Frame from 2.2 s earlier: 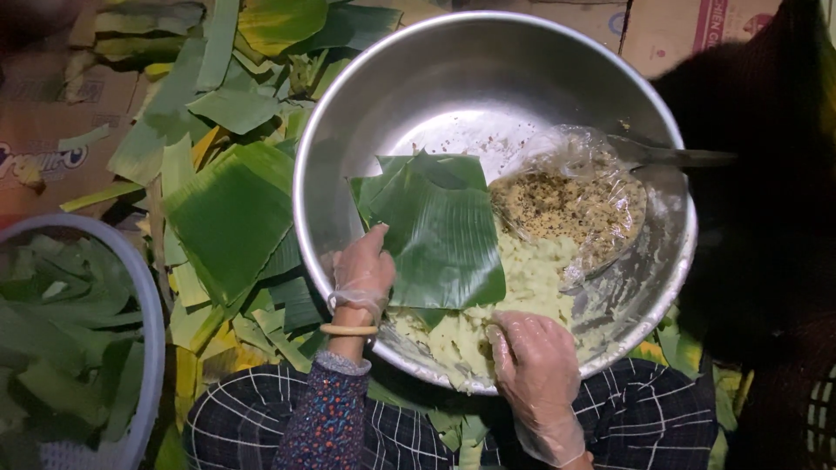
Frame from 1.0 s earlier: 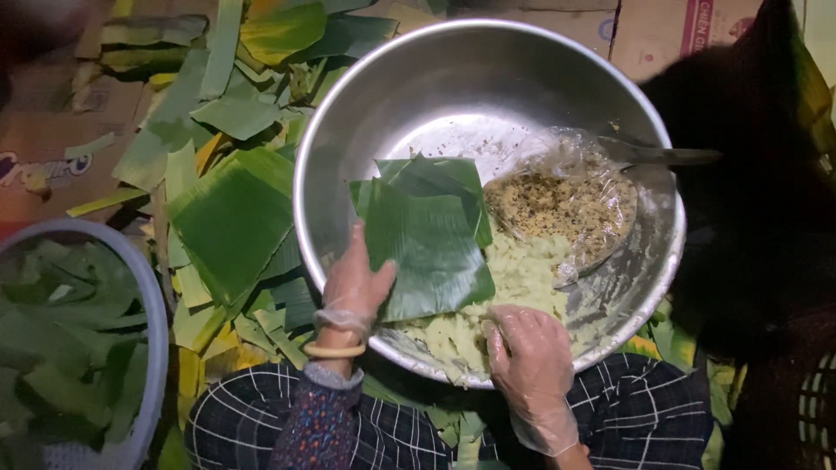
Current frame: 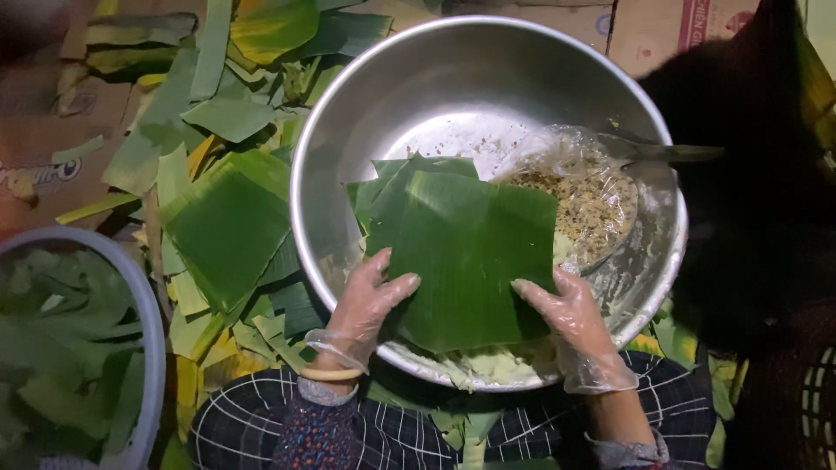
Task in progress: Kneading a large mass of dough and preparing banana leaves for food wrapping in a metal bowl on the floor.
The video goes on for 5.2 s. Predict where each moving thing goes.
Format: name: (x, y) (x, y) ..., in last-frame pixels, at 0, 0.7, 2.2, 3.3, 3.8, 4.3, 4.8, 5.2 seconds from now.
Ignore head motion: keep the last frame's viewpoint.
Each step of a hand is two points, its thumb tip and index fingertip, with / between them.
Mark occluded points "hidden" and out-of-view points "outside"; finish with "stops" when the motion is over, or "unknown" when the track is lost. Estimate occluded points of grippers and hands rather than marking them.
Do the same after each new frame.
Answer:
large square banana leaf: (464, 258) (458, 264) (421, 240) (412, 230) stops
left hand: (402, 284)/(399, 260) (421, 294)/(405, 258) (403, 272)/(396, 234) (406, 300)/(417, 276) (501, 340)/(501, 304) (417, 289)/(435, 286) (404, 274)/(415, 270) (430, 274)/(437, 268)
right hand: (519, 289)/(525, 284) (533, 286)/(537, 279) (736, 376)/(747, 339) (436, 348)/(454, 354) (622, 329)/(583, 244) (469, 337)/(477, 289) (479, 374)/(465, 346) (454, 378)/(463, 369)

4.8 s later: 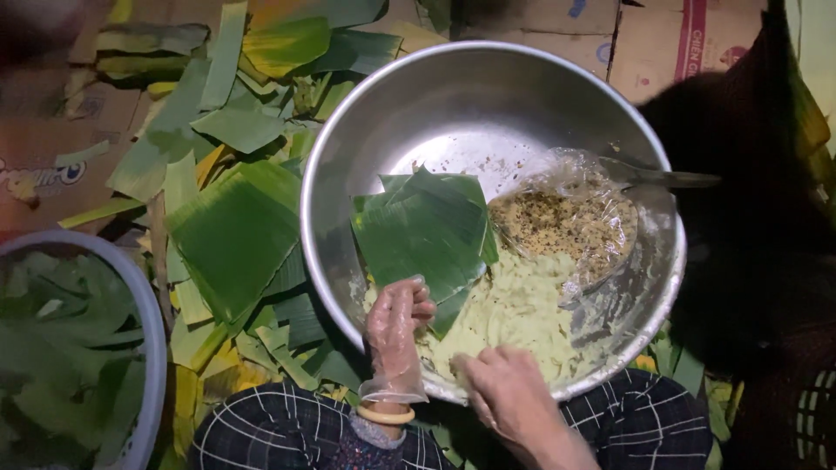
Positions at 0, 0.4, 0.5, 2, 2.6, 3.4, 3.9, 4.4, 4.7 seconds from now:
pale green dough ball: hidden (480, 384) (464, 408) (445, 328) (451, 320) (450, 311) (455, 307) (466, 309) (429, 331)
left hand: (409, 287)/(419, 284) (434, 289)/(441, 283) (440, 290)/(447, 283) (437, 301)/(463, 296) (456, 297)/(469, 297) (450, 290)/(459, 278) (433, 289)/(455, 272) (394, 302)/(407, 258) (468, 321)/(452, 295)
right hand: (478, 389)/(465, 361) (453, 393)/(462, 384) (440, 408)/(459, 410) (440, 331)/(445, 339) (548, 228)/(537, 217) (532, 225)/(528, 219) (457, 322)/(448, 310) (461, 327)/(450, 289) (430, 326)/(433, 278)

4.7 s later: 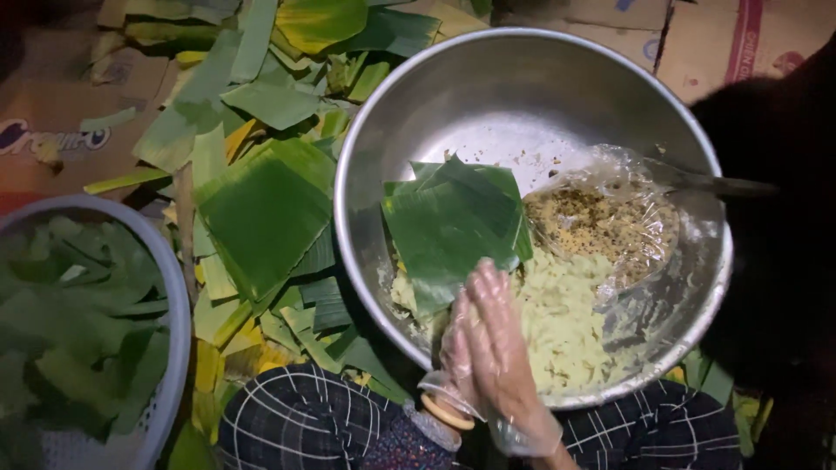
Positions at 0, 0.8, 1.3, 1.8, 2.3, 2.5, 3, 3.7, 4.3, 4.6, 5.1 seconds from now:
large square banana leaf: (449, 235) (449, 235) (457, 233) (457, 238) (454, 238) (463, 265) (283, 235) (271, 239) stops
pale green dough ball: (475, 326) (491, 316) (526, 354) (527, 362) (534, 357) (543, 365) (556, 359) (550, 351) (547, 348) (548, 351) (539, 350)
left hand: (522, 319)/(511, 291) (481, 280)/(500, 277) (440, 224)/(386, 241) (436, 232)/(386, 205) (420, 237)/(405, 211) (427, 252)/(424, 256) (266, 208)/(216, 169) (463, 212)/(472, 203) (485, 169)/(506, 163) (449, 172)/(453, 173) (481, 175)/(486, 172)
right hand: (471, 321)/(475, 272) (488, 346)/(494, 288) (529, 342)/(514, 319) (530, 339)/(512, 319) (540, 336)/(523, 317) (552, 340)/(534, 314) (555, 335)/(547, 319) (549, 336)/(538, 316) (542, 333)/(532, 319) (543, 332)/(531, 318) (530, 333)/(525, 320)

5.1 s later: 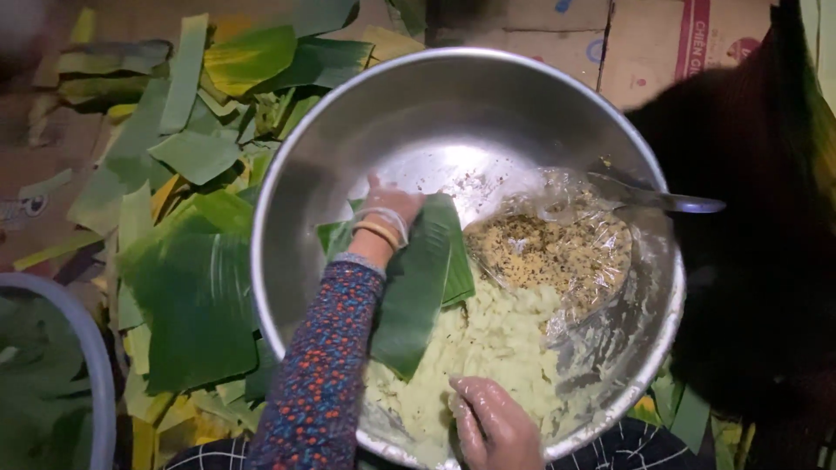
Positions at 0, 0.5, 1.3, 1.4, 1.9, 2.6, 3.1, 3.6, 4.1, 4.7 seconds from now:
small dark banana leaf: (385, 228) (411, 269) (370, 309) (396, 331) (411, 340) (412, 350) (427, 353) (427, 351) (416, 354) (398, 381)
pale green dough ball: (468, 420) (469, 418) (405, 393) (424, 392) (449, 418) (394, 371) (410, 387) (413, 366) hidden hidden
left hand: (417, 213)/(426, 208) (375, 259)/(371, 233) (385, 299)/(378, 305) (385, 310)/(360, 296) (398, 330)/(365, 304) (338, 346)/(390, 321) (392, 328)/(424, 364) (391, 324)/(416, 329) (396, 331)/(390, 330) (385, 355)/(380, 339)
right hand: (457, 402)/(454, 384) (464, 404)/(458, 379) (400, 402)/(423, 334) (423, 386)/(444, 330) (450, 418)/(461, 347) (394, 377)/(398, 322) (399, 412)/(398, 360) (410, 409)/(399, 362) (407, 390)/(407, 376) (398, 406)/(413, 381)

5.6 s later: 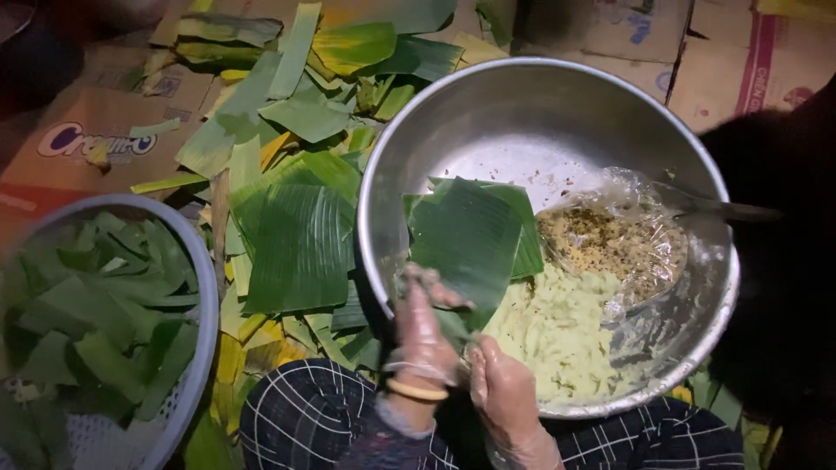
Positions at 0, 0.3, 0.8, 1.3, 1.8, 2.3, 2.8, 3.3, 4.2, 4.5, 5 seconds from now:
small dark banana leaf: (451, 326) (147, 318) hidden hidden hidden hidden hidden hidden hidden hidden hidden
pale green dough ball: hidden hidden hidden hidden hidden (543, 376) (509, 356) (496, 320) (501, 320) (482, 327) (506, 333)
left hand: (404, 275)/(432, 276) (96, 279)/(131, 286) (516, 339)/(525, 297) (467, 304)/(464, 330) (476, 312)/(471, 326) (484, 308)/(476, 322) (487, 289)/(505, 291) (511, 312)/(514, 279) (489, 308)/(501, 276) (471, 285)/(513, 287) (517, 315)/(516, 299)
right hand: (475, 356)/(475, 345) (516, 354)/(516, 325) (587, 299)/(577, 298) (515, 353)/(533, 327) (459, 358)/(465, 343) (514, 375)/(522, 361) (500, 324)/(491, 359) (513, 316)/(502, 300) (508, 346)/(494, 321) (477, 316)/(474, 320) (538, 327)/(532, 318)

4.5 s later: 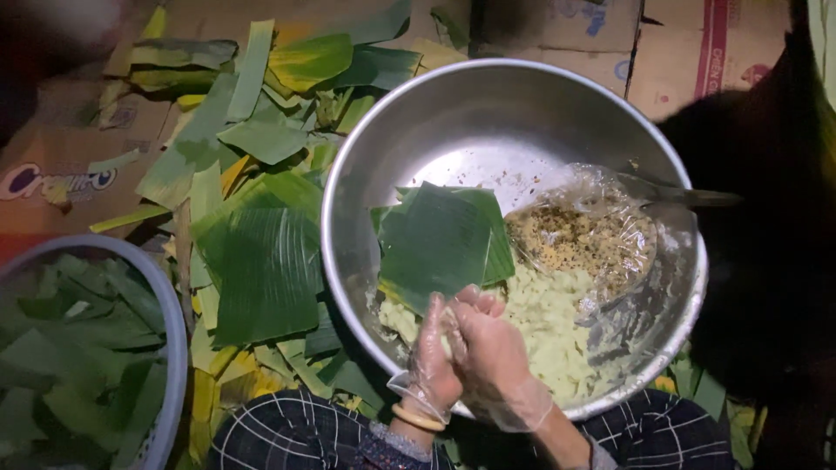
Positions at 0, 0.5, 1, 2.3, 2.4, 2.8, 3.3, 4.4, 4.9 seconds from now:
pale green dough ball: (455, 337) (478, 341) (458, 321) (454, 314) (451, 315) (464, 329) (485, 331) (518, 346) (510, 346)
left hand: (439, 296)/(483, 293) (487, 322)/(487, 305) (468, 292)/(474, 292) (453, 301)/(465, 275) (458, 305)/(460, 271) (435, 290)/(452, 279) (488, 333)/(462, 290) (427, 217)/(465, 194) (432, 215)/(432, 204)
right hand: (449, 326)/(447, 330) (510, 332)/(504, 323) (564, 220)/(552, 228) (468, 308)/(462, 290) (474, 298)/(448, 277) (460, 342)/(462, 290) (482, 344)/(489, 296) (520, 333)/(507, 318) (498, 344)/(489, 325)

